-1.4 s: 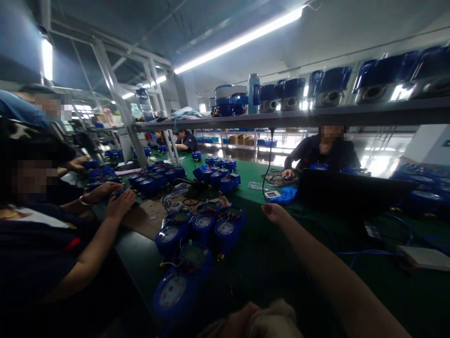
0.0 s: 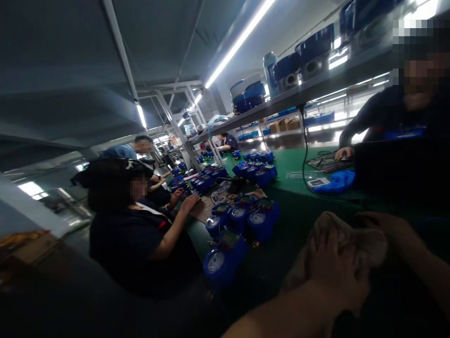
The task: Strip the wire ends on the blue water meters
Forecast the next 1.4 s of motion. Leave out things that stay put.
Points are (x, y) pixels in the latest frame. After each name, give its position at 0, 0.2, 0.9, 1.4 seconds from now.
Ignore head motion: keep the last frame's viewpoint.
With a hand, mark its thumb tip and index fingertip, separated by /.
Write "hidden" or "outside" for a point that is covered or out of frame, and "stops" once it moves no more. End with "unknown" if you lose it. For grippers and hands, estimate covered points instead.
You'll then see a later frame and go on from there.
beige cloth rag: (339, 246) (330, 233) (288, 255) (243, 322)
left hand: (376, 272)/(358, 240) (356, 239)/(346, 218) (303, 268)/(291, 250) outside/(236, 333)

